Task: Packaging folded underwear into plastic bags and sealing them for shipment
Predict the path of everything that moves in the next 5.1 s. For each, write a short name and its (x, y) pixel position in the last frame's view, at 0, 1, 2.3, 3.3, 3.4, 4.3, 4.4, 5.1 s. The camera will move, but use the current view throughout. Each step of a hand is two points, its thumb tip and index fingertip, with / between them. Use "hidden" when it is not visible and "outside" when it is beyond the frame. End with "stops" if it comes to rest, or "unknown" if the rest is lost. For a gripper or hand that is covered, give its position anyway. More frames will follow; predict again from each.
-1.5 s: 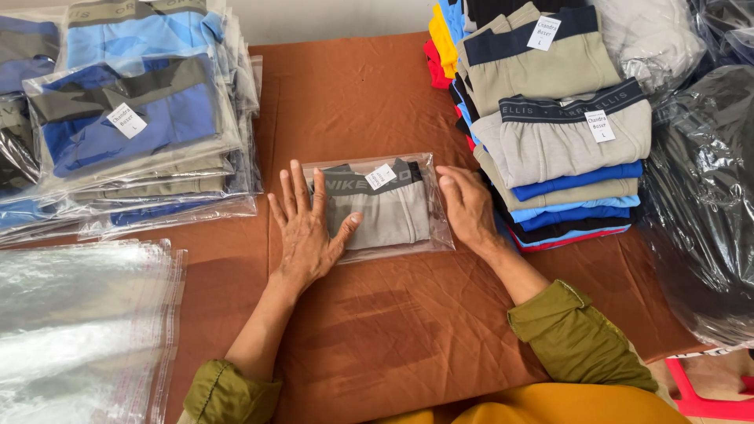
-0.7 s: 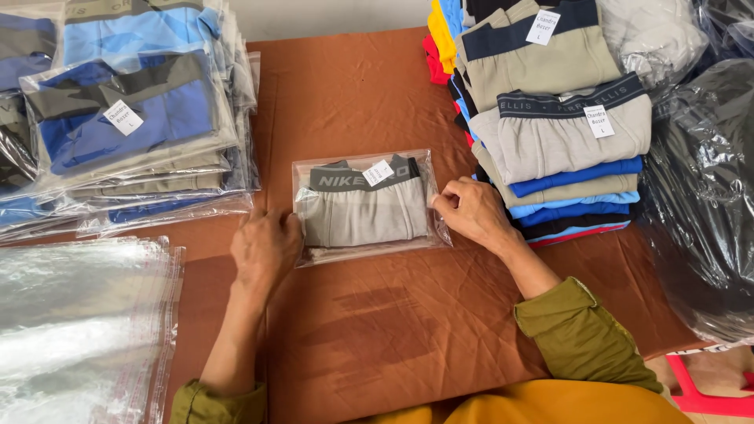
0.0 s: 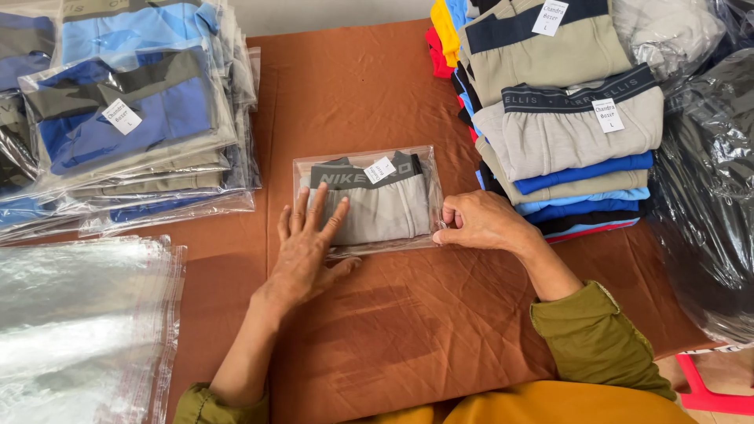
bagged grey Nike underwear: (368, 203) (354, 170) (317, 81) (309, 62) stops
clear plastic bag: hidden hidden hidden hidden hidden (87, 298) (92, 309) (239, 261)
left hand: (352, 267)/(346, 201) (351, 213)/(356, 183) (346, 137)/(323, 122) (311, 243)/(284, 211) (269, 266)/(230, 231) (84, 336)/(81, 316) (92, 336)/(93, 317) (248, 249)/(216, 222)
right hand: (437, 242)/(450, 225) (423, 204)/(431, 201) stops

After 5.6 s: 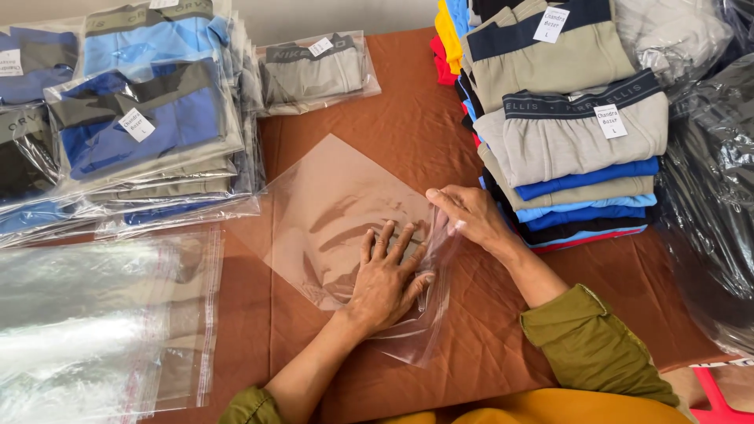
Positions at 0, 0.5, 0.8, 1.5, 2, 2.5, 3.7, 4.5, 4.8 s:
clear plastic bag: (353, 241) (369, 183) (361, 187) (361, 183) (361, 181) (354, 180) (376, 194) (358, 189) (362, 208)
left hand: (433, 276)/(428, 247) (385, 246)/(373, 226) (379, 239)/(353, 219) (388, 250)/(376, 245) (390, 248)/(386, 246) (345, 222)/(360, 222) (369, 234)/(376, 238) (389, 247)/(368, 261) (417, 304)/(421, 294)
right hand: (425, 191)/(430, 218) (454, 176)/(450, 164) (458, 170)/(444, 168) (441, 205)/(445, 165) (444, 177)/(443, 165) (420, 201)/(404, 239) (412, 217)/(404, 192) (421, 199)/(415, 191) (426, 202)/(407, 207)

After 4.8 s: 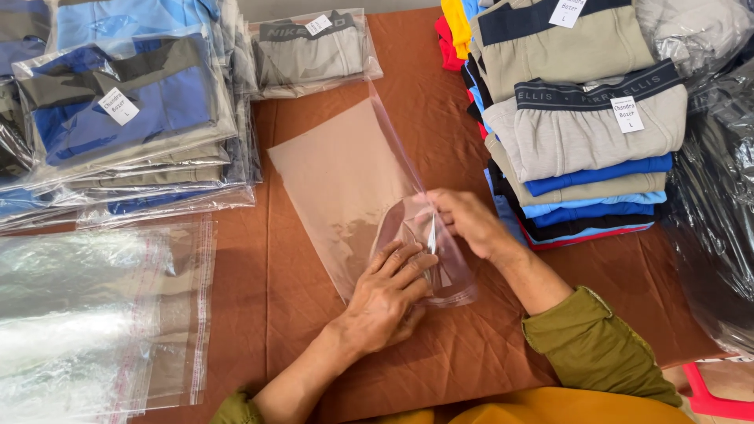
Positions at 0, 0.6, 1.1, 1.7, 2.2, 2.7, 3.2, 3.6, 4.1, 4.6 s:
clear plastic bag: (365, 200) (373, 194) (384, 192) (379, 195) (378, 199) (375, 198) (367, 198) stops
light grey Perry Ellis boxers: (590, 121) (590, 121) (590, 121) (590, 121) (589, 120) (554, 144) (421, 228) (414, 232) (414, 233) (409, 227)
left hand: (422, 301)/(427, 292) (432, 287)/(418, 270) (422, 282)/(417, 265) (423, 287)/(419, 268) (424, 288)/(420, 269) (424, 288)/(420, 269) (371, 258)/(368, 212) (378, 239)/(360, 217) (376, 237)/(360, 216) (362, 236)/(353, 219)
right hand: (433, 195)/(411, 199) (449, 188)/(443, 175) (502, 177)/(484, 179) (568, 173)/(554, 177) (579, 147)/(566, 164) (513, 173)/(506, 187) (404, 259)/(397, 273) (410, 263)/(405, 263) (463, 217)/(456, 208) (453, 203)/(474, 164)

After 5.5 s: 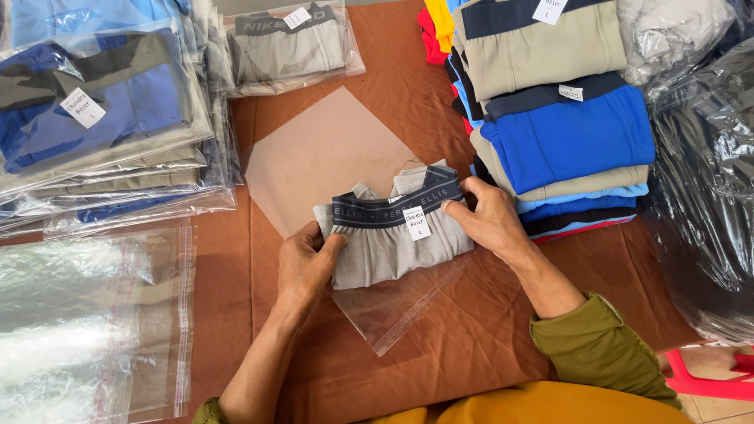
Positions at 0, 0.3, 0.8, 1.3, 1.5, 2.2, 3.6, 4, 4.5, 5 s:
clear plastic bag: (350, 191) (350, 191) (350, 191) (350, 191) (364, 211) (363, 205) (360, 196) (355, 193) (364, 195) (348, 187)
light grey Perry Ellis boxers: (396, 228) (398, 224) (397, 236) (413, 216) (440, 199) (464, 177) (465, 170) (470, 168) (469, 168) (436, 219)
left hand: (343, 239)/(343, 244) (349, 236)/(347, 247) (387, 249)/(388, 251) (400, 262)/(406, 247) (396, 268)/(381, 259) (399, 276)/(393, 273) (396, 274)/(388, 271) (379, 259)/(387, 248) (392, 269)/(395, 262) (384, 266)/(386, 252)
right hand: (448, 205)/(454, 195) (440, 206)/(448, 160) (390, 277)/(400, 208) (443, 233)/(436, 196) (471, 207)/(460, 176) (494, 187)/(491, 158) (492, 182)/(495, 154) (498, 179)/(503, 151) (499, 183)/(504, 154) (469, 230)/(452, 195)

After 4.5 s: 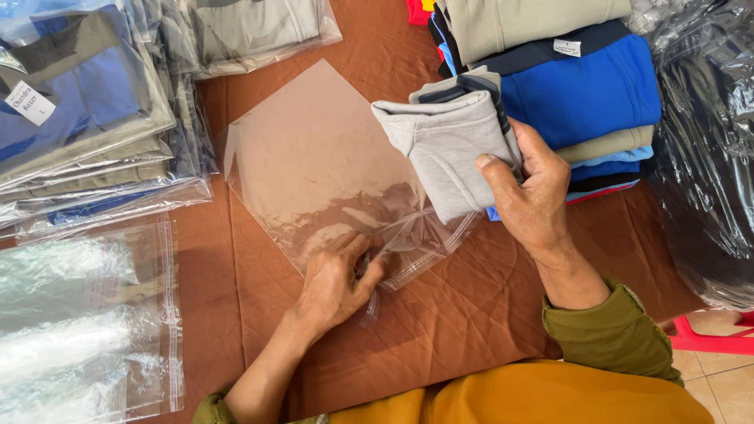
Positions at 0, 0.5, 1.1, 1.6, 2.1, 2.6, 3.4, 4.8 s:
clear plastic bag: (338, 183) (321, 174) (319, 170) (323, 167) (321, 161) (340, 165) (342, 168) (354, 115)
light grey Perry Ellis boxers: (452, 145) (416, 204) (412, 215) (394, 224) (434, 168) (435, 194) (418, 192) (367, 172)
left hand: (378, 256)/(382, 248) (370, 253)/(372, 238) (362, 252)/(362, 201) (346, 247)/(358, 202) (322, 240)/(330, 199) (356, 224)/(360, 204) (361, 233)/(375, 208) (351, 225)/(318, 172)
right hand: (487, 158)/(491, 126) (455, 212)/(435, 176) (449, 219)/(424, 188) (423, 239)/(402, 205) (479, 190)/(470, 152) (485, 212)/(474, 175) (448, 204)/(440, 172) (391, 189)/(404, 145)

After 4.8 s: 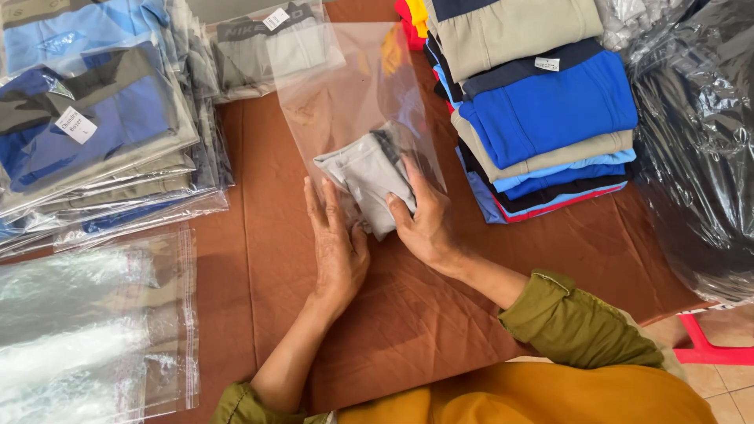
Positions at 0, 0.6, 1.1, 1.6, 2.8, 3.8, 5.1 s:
clear plastic bag: (356, 127) (341, 135) (330, 141) (344, 152) (346, 155) (332, 155) (336, 159)
light grey Perry Ellis boxers: (369, 179) (336, 129) (318, 113) (343, 136) (338, 140) (308, 132) (301, 121)
left hand: (355, 229)/(325, 179) (364, 244)/(337, 179) (369, 254)/(330, 189) (380, 266)/(325, 202) (421, 264)/(368, 196) (395, 265)/(406, 217) (381, 253)/(384, 232)
right hand: (391, 194)/(401, 153) (356, 151)/(354, 117) (337, 157)/(338, 98) (343, 195)/(339, 150) (336, 202)/(317, 161) (313, 186)/(309, 147) (428, 169)/(416, 127)

